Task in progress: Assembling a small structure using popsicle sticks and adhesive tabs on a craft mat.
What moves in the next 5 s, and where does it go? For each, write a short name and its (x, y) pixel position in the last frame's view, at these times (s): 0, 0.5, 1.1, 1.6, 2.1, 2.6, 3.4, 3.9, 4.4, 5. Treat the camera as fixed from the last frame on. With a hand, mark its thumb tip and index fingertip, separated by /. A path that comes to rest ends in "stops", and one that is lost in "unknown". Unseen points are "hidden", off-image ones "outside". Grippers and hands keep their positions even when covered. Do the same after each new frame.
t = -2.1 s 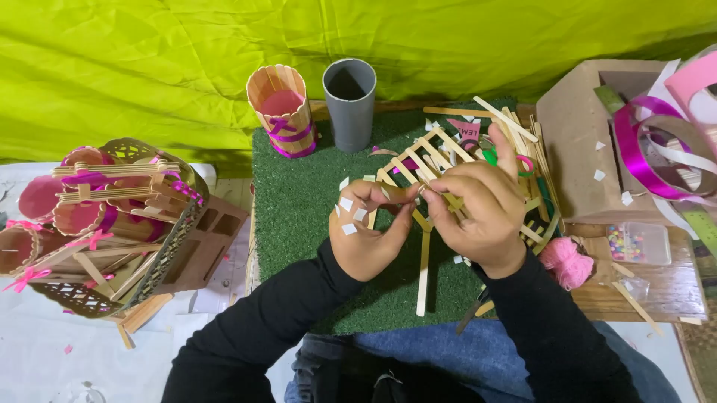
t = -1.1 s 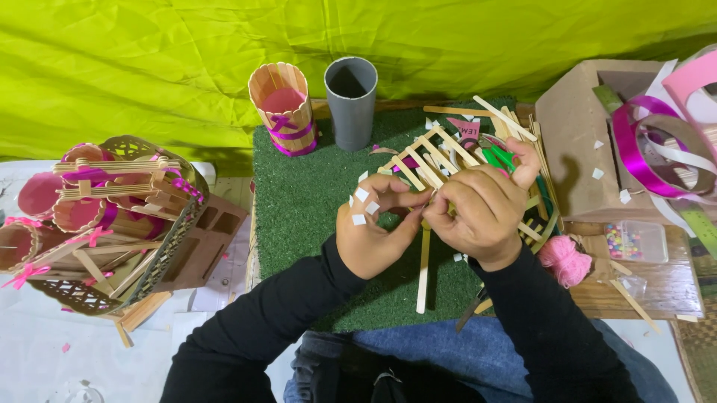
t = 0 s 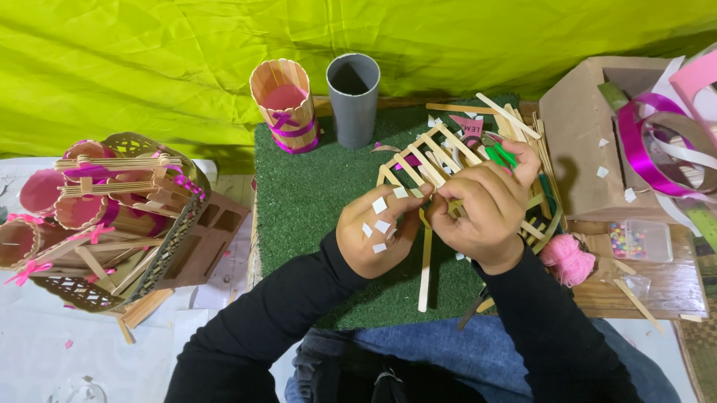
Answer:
wooden popsicle stick: (398, 227) (405, 234) (415, 242) (408, 233) (402, 225) (423, 199) (420, 195) (420, 197) (404, 213) (408, 198)
left hand: (410, 195)/(424, 201) (427, 213)/(413, 197) (432, 217)/(407, 180) (421, 205)/(404, 183) (422, 197)/(396, 167) (418, 201)/(402, 177) (413, 199)/(397, 175) (417, 201)/(398, 172) (415, 190)/(387, 148) (413, 186)/(375, 152)
right hand: (444, 182)/(443, 194) (446, 192)/(450, 201) (446, 193)/(453, 202) (438, 187)/(440, 186) (445, 187)/(447, 199) (434, 180)/(438, 182) (427, 180)/(432, 183) (434, 178)/(436, 192) (466, 170)/(468, 183) (404, 205)/(406, 199)

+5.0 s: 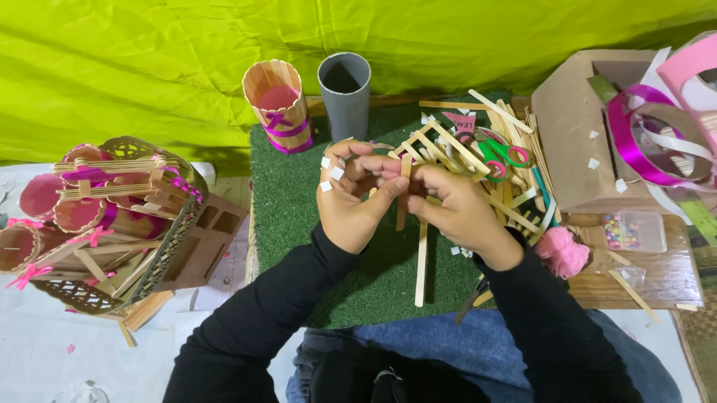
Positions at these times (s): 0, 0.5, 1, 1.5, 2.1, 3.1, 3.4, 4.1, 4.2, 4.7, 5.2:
slatted popsicle stick frame: (429, 157) (429, 157) (427, 176) (445, 178) (406, 207) (394, 245) stops
wooden popsicle stick: (403, 193) (506, 152) (504, 149) (519, 139) (512, 97) (462, 176) (448, 180) (444, 184) stops
left hand: (408, 181)/(369, 148) (409, 180)/(384, 149) (412, 186)/(399, 162) (445, 165)/(449, 124) (455, 133)/(493, 81) (402, 177)/(398, 141) (405, 187)/(403, 155) (401, 191)/(396, 153) (402, 191)/(396, 152) (399, 188)/(394, 150) (403, 192)/(400, 154)
right hand: (399, 200)/(401, 194) (488, 167)/(499, 163) (473, 169)/(484, 158) (477, 160)/(481, 147) (472, 138)/(473, 126) (467, 169)/(459, 164) (446, 180)/(440, 174) (437, 184)/(432, 182) stops

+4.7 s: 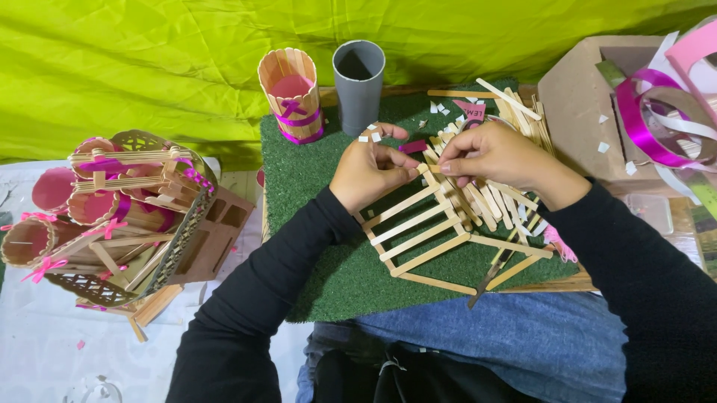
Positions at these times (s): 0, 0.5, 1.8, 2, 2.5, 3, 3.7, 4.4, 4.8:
slatted popsicle stick frame: (413, 225) (413, 226) (413, 226) (412, 226) (410, 229) (417, 221) (469, 85) (449, 108) (440, 112)
wooden popsicle stick: (450, 170) (450, 171) (452, 169) (451, 169) (452, 172) (491, 162) (550, 146) (511, 158) (504, 163)
left hand: (410, 173)/(404, 136) (414, 177)/(409, 139) (417, 175)/(411, 139) (417, 174)/(410, 138) (418, 175)/(407, 143) (431, 175)/(408, 133) (403, 144)/(371, 104) (386, 132)/(377, 107) (377, 123)/(372, 114)
right hand: (443, 169)/(436, 168) (443, 169)/(437, 168) (445, 165)/(438, 163) (445, 168)/(439, 163) (434, 166)/(429, 162) (433, 170)/(434, 172) (549, 91)/(545, 97) (507, 113)/(513, 101) (501, 117)/(506, 105)

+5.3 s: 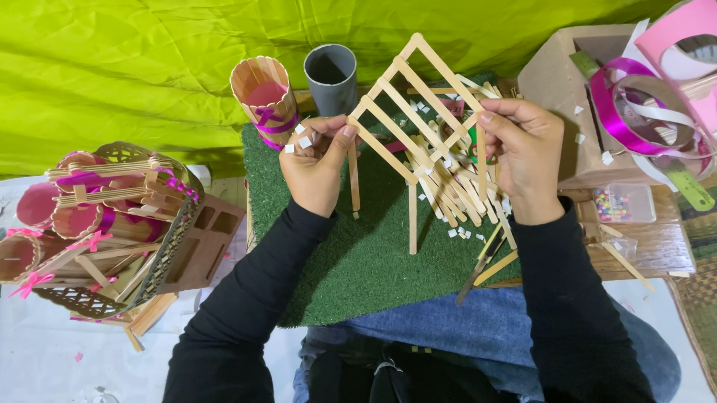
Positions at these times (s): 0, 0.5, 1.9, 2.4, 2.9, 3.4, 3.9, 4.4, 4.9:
slatted popsicle stick frame: (414, 110) (413, 110) (427, 120) (435, 111) (454, 97) (444, 116) (442, 124) (437, 125) (435, 127)
wooden popsicle stick: (482, 159) (478, 163) (493, 166) (496, 165) (505, 161) (501, 167) (497, 143) (493, 152) (490, 158)
left hand: (352, 126)/(344, 119) (349, 124)/(340, 118) (354, 134)/(346, 106) (350, 133)/(347, 108) (364, 144)/(351, 112) (376, 168)/(365, 131) (378, 179)/(367, 136) (377, 176)/(370, 147) (378, 176)/(372, 138)
right hand: (478, 112)/(486, 101) (476, 116)/(484, 107) (491, 117)/(493, 106) (499, 116)/(500, 105) (516, 114)/(518, 102) (501, 125)/(500, 119) (478, 168)/(478, 163) (486, 183)/(489, 190) (465, 175)/(468, 172)

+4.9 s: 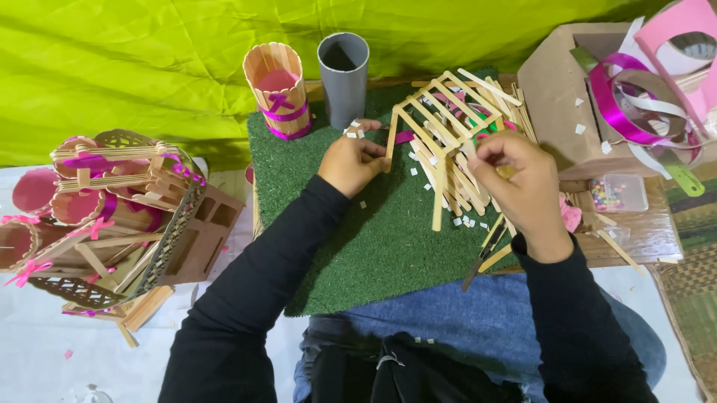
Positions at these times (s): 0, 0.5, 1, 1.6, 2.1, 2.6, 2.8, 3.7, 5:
wooden popsicle stick: (472, 154) (433, 124) (448, 122) (454, 124) (457, 128) (453, 138) (421, 172) (421, 167) (422, 154)
small white adhesive tab: hidden hidden (403, 134) (412, 133) (412, 133) (410, 130) (393, 136) (380, 136) (394, 149)
left hand: (386, 165)/(379, 129) (397, 188)/(404, 106) (406, 203)/(411, 107) (403, 181)/(419, 107) (402, 179)/(418, 105) (401, 155)/(394, 105) (383, 135)/(380, 114) (378, 142)/(356, 122) (398, 152)/(359, 131)
right hand: (473, 162)/(477, 159) (403, 135)/(402, 130) (410, 131)/(410, 130) (418, 137)/(418, 136) (414, 136)/(414, 133) (414, 134)/(414, 134) (411, 137)/(402, 134) (400, 146)/(383, 134) (405, 150)/(404, 155)

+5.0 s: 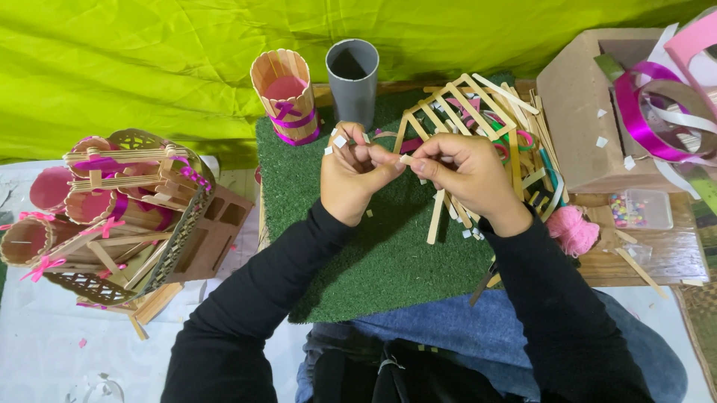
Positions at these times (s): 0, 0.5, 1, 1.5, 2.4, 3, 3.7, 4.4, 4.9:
wooden popsicle stick: (431, 166) (434, 166) (428, 170) (429, 165) (431, 161) (412, 172) (430, 156) (400, 158) (405, 166)
small white adhesive tab: (403, 159) (409, 164) (403, 165) (403, 161) (410, 156) (392, 153) (398, 140) (395, 152) (404, 163)
left hand: (407, 162)/(367, 139) (405, 169)/(368, 141) (399, 160)/(358, 137) (404, 163)/(360, 141) (406, 169)/(368, 149) (392, 156)/(354, 146) (395, 153)/(354, 122) (400, 167)/(355, 138) (402, 173)/(365, 154)
right hand: (415, 161)/(413, 166) (417, 163)/(416, 166) (409, 167)/(410, 170) (411, 162)/(410, 166) (416, 159)/(415, 161) (405, 172)/(398, 167) (412, 154)/(411, 137) (405, 163)/(404, 149) (409, 166)/(405, 161)

